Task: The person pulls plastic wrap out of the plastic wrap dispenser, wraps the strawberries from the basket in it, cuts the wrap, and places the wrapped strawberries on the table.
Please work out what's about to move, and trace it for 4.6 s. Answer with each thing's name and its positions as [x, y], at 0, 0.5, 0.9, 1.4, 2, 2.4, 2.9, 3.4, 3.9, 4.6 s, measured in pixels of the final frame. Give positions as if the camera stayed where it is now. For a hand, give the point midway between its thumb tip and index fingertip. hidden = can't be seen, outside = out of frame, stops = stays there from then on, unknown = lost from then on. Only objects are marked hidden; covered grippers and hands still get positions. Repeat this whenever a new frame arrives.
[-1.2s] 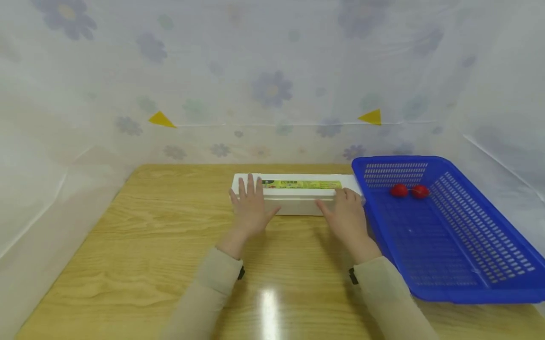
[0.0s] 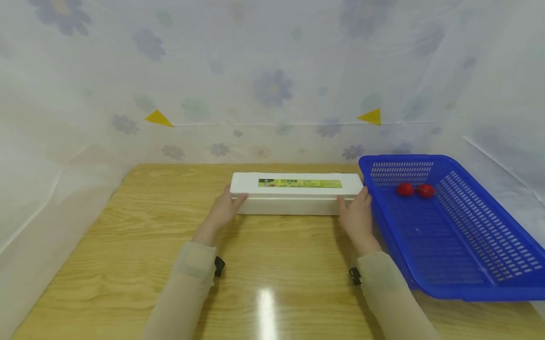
left hand: [242, 186] [230, 172] [229, 168] [229, 167] [237, 176] [239, 181] [244, 199] [244, 197] [243, 184] [245, 178]
right hand: [357, 191] [350, 186] [350, 188] [348, 190] [347, 191] [347, 193] [349, 190] [348, 190] [342, 178] [341, 177]

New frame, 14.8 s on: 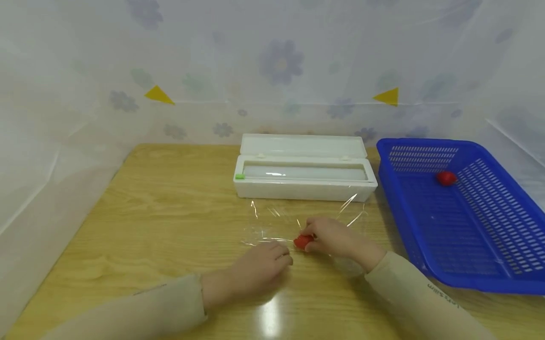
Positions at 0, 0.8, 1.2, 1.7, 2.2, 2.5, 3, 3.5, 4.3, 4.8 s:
clear plastic wrap sheet: [305, 221] [304, 216] [304, 214] [304, 215] [304, 215] [305, 214] [305, 213] [306, 210] [307, 204] [308, 204]
red strawberry: [303, 242] [303, 240] [305, 239] [305, 237] [305, 237] [306, 236] [306, 234] [305, 229] [307, 218] [309, 218]
left hand: [285, 258] [298, 243] [299, 241] [299, 239] [297, 238] [297, 237] [297, 242] [300, 230] [301, 216] [313, 219]
right hand: [305, 247] [304, 234] [306, 234] [326, 235] [310, 242] [314, 239] [315, 236] [312, 235] [315, 219] [317, 218]

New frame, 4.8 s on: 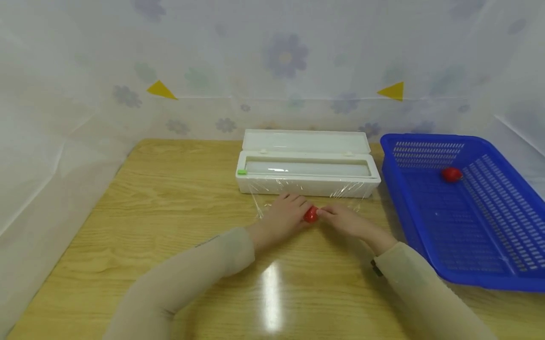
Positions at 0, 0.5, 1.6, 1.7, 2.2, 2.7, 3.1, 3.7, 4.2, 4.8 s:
red strawberry: [311, 214] [309, 212] [309, 206] stops
left hand: [315, 216] [313, 212] [299, 208] [299, 208] [298, 210] [298, 206] [300, 204] [292, 202] stops
right hand: [319, 214] [316, 214] [327, 208] [329, 207] [335, 203] [329, 206] [324, 205] [324, 205] [323, 204] [322, 209]

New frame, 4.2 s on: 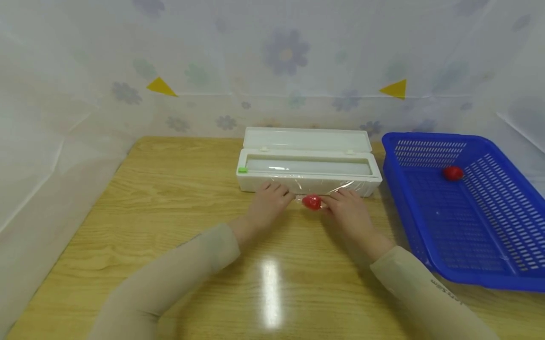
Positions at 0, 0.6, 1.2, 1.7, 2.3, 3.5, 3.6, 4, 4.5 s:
clear plastic wrap sheet: [310, 194] [309, 194] [308, 197] [302, 198] [301, 198] [318, 202] [318, 202] [321, 202] [270, 196]
left hand: [292, 198] [295, 201] [293, 209] [259, 199] [257, 187] [248, 186] stops
right hand: [324, 203] [324, 208] [325, 211] [325, 205] [322, 205] [246, 173] [246, 173] [252, 173] [261, 174]

